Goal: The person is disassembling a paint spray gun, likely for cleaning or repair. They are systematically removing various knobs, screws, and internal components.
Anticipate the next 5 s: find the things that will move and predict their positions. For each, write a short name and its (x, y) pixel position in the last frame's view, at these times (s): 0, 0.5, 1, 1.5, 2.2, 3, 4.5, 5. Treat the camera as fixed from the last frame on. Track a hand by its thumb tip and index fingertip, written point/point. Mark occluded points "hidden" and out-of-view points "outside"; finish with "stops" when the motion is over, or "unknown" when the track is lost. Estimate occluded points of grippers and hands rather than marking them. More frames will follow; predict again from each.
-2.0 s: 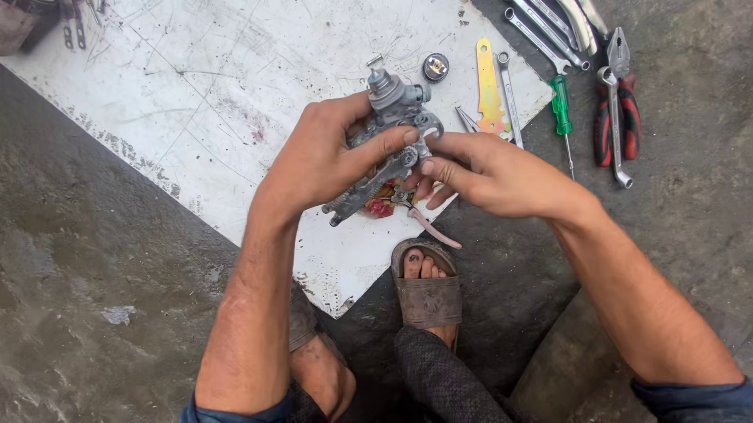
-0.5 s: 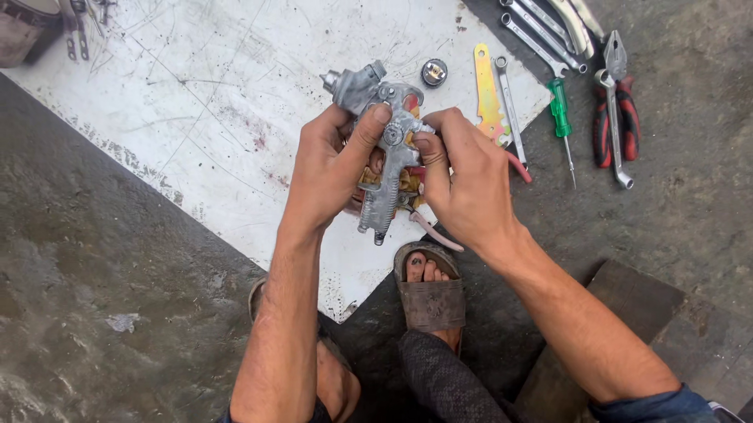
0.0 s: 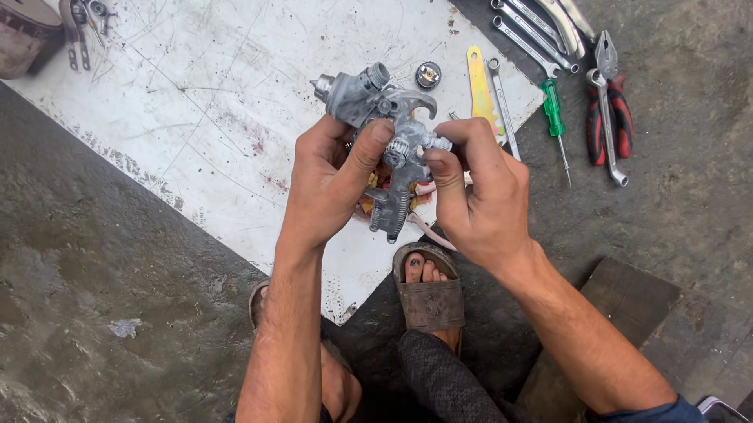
grey metal spray gun body: (394, 139) (393, 144) (397, 152) (332, 122) (352, 125) (376, 144) (397, 104) (383, 122)
red and yellow cloth: (394, 192) (394, 192) (394, 192) (394, 192) (404, 136) (413, 197) (400, 174) (397, 188)
knurled silver adjustment knob: (439, 143) (465, 179) (453, 185) (377, 110) (399, 122) hidden hidden hidden
left hand: (385, 127)/(386, 135) (386, 158)/(396, 125) (376, 147)/(408, 134) (309, 98)/(324, 126) (343, 107)/(348, 120) (397, 144)/(386, 136) (415, 102)/(374, 113) (399, 128)/(374, 126)
right hand: (437, 151)/(435, 143) (449, 201)/(466, 158) (436, 206)/(457, 168) (438, 155)/(437, 152) (437, 126)/(434, 124) (418, 181)/(464, 188) (425, 142)/(421, 143) (412, 162)/(418, 180)

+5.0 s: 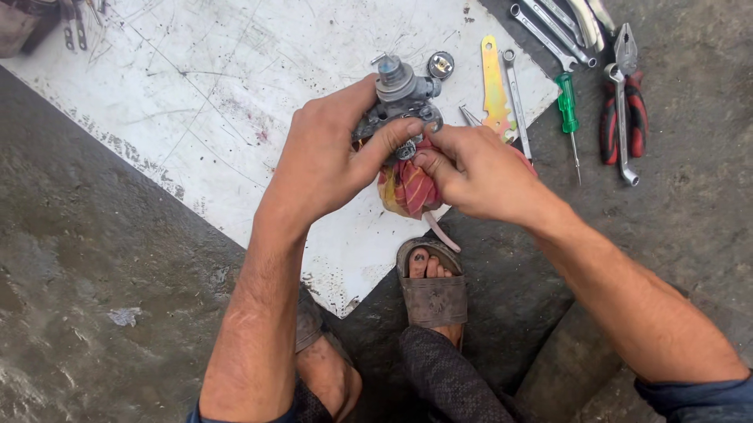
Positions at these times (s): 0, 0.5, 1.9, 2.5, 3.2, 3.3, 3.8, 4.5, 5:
grey metal spray gun body: (398, 115) (393, 132) (399, 114) (387, 89) (386, 88) (385, 86) (380, 98) (390, 115) (388, 109)
red and yellow cloth: (409, 184) (409, 193) (413, 183) (415, 161) (413, 159) (409, 159) (414, 161) (410, 175) (416, 171)
left hand: (416, 122)/(388, 119) (408, 141)/(399, 133) (420, 123)/(389, 121) (405, 95)/(389, 86) (405, 95)/(383, 89) (403, 87)/(380, 86) (397, 103)/(389, 83) (409, 122)/(379, 125) (407, 117)/(398, 105)
right hand: (423, 157)/(428, 175) (418, 172)/(423, 187) (429, 152)/(440, 166) (426, 127)/(436, 144) (423, 126)/(424, 136) (428, 121)/(420, 120) (421, 134)/(436, 149) (424, 152)/(429, 162) (422, 145)/(423, 159)

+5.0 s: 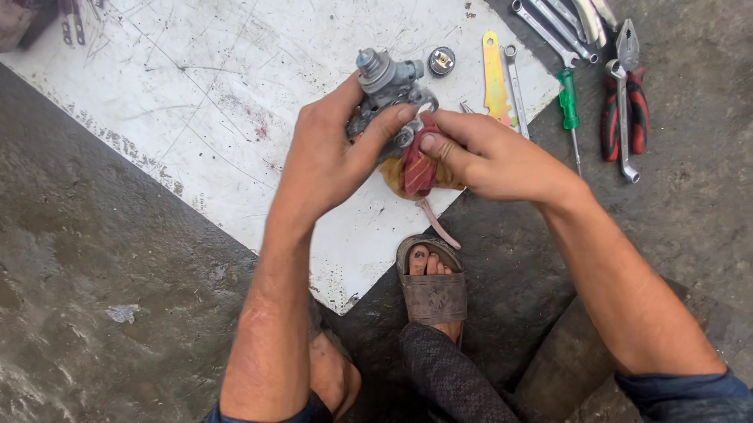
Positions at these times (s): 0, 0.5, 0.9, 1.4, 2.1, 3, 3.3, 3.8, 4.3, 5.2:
grey metal spray gun body: (388, 103) (398, 93) (390, 107) (385, 105) (369, 112) (384, 120) (382, 118) (386, 119) (381, 117) (370, 116)
knurled silver adjustment knob: hidden hidden hidden hidden (404, 108) (426, 114) (420, 108) (418, 108) (417, 111) (419, 134)
left hand: (408, 111)/(399, 100) (413, 99)/(389, 97) (411, 110)/(397, 98) (404, 107)/(393, 87) (368, 87)/(364, 88) (375, 87)/(366, 126) (372, 87)/(372, 119) (374, 90)/(376, 120) (367, 91)/(369, 123) (358, 88)/(361, 122)
right hand: (422, 141)/(423, 155) (438, 134)/(433, 131) (425, 141)/(441, 156) (420, 137)/(401, 129) (434, 150)/(425, 150) (441, 103)/(425, 146) (421, 120)/(424, 111) (424, 107)/(429, 107) (437, 98)/(421, 124) (432, 116)/(436, 115)

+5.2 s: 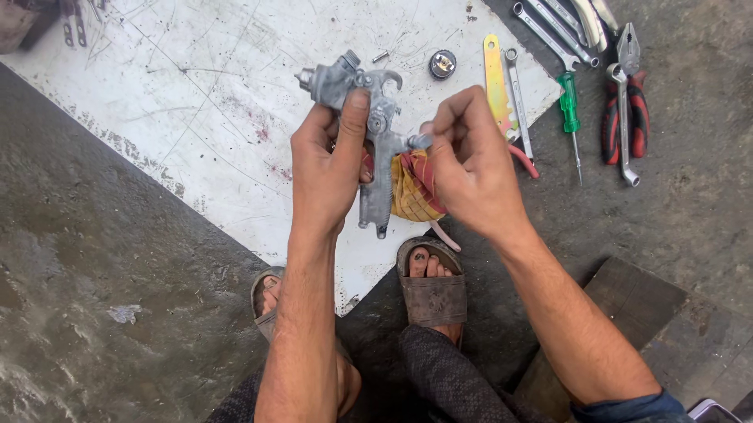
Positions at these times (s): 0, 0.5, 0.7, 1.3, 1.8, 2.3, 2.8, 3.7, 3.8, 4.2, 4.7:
grey metal spray gun body: (372, 123) (383, 132) (377, 131) (340, 134) (369, 164) (369, 158) (376, 157) (376, 154) (372, 163) (344, 175) (343, 166)
knurled silver adjustment knob: (420, 141) (427, 149) (423, 149) (435, 150) (442, 154) (444, 147) (433, 155) (428, 149) (428, 148) (428, 146) (420, 136)
left hand: (360, 96)/(363, 128) (370, 105)/(372, 135) (363, 103)/(367, 131) (321, 103)/(339, 126) (363, 144)/(348, 175) (352, 130)/(359, 147) (343, 119)/(390, 115) (347, 146)/(388, 149) (337, 145)/(385, 157) (312, 129)/(382, 164) (309, 124)/(374, 145)
right hand: (434, 123)/(437, 122) (428, 127)/(408, 121) (430, 130)/(404, 121) (454, 150)/(408, 137) (462, 142)/(421, 154) (459, 150)/(434, 139) (435, 170)/(431, 150) (429, 164)/(434, 138) (429, 164)/(438, 138) (433, 159)/(436, 136) (429, 143)/(411, 135)

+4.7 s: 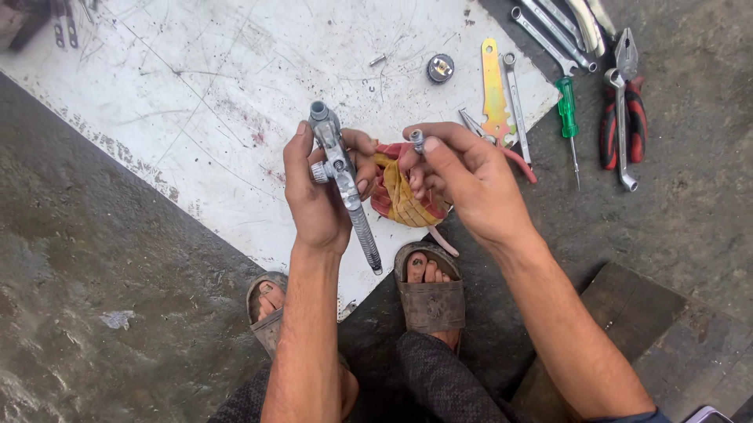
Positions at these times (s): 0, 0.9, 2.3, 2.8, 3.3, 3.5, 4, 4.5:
grey metal spray gun body: (339, 170) (336, 164) (357, 157) (345, 159) (369, 156) (371, 152) (380, 154) (380, 155)
knurled silver adjustment knob: (418, 140) (391, 66) stops
small coil spring: hidden hidden (416, 147) (393, 81) stops
left hand: (304, 128)/(370, 148) (306, 118)/(339, 137) (315, 116)/(359, 151) (312, 113)/(347, 134) (336, 112)/(372, 147) (338, 112)/(376, 141) (340, 117)/(370, 171) (337, 120)/(372, 162)
right hand: (426, 146)/(409, 138) (439, 103)/(436, 92) (432, 153)/(424, 150) (403, 83)/(408, 96) (386, 154)/(391, 149) (395, 148)/(399, 150) (414, 144)/(418, 151) (424, 137)/(420, 152)

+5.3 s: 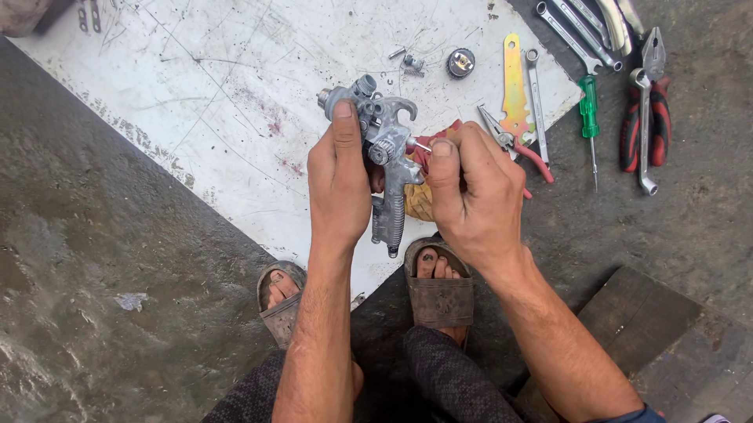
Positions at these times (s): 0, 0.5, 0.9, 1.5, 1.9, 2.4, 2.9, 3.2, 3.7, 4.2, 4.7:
grey metal spray gun body: (385, 148) (338, 146) (346, 148) (373, 149) (402, 134) (418, 128) (408, 104) (392, 114) (368, 111) (406, 103) (466, 78)
long thin metal needle: (420, 146) (432, 122) (412, 77) stops
forked metal trigger: hidden (328, 170) (335, 170) (354, 167) (367, 165) (384, 163) (371, 158) (364, 156) (353, 151) (377, 145) (347, 69)
left hand: (340, 107)/(380, 158) (281, 101)/(342, 140) (300, 110)/(347, 146) (329, 103)/(377, 156) (376, 124)/(393, 147) (386, 133)/(384, 104) (404, 130)/(387, 102) (394, 134)/(377, 111) (349, 121)/(335, 103) (386, 114)/(379, 102) (350, 78)/(346, 56)
right hand: (443, 138)/(438, 169) (493, 129)/(462, 166) (444, 96)/(435, 102) (420, 142)/(415, 131) (412, 156)/(417, 133) (430, 144)/(425, 128) (415, 146)/(428, 115) (408, 121)/(407, 120) (429, 76)/(434, 77) (412, 120)/(414, 99) (479, 90)/(472, 100)

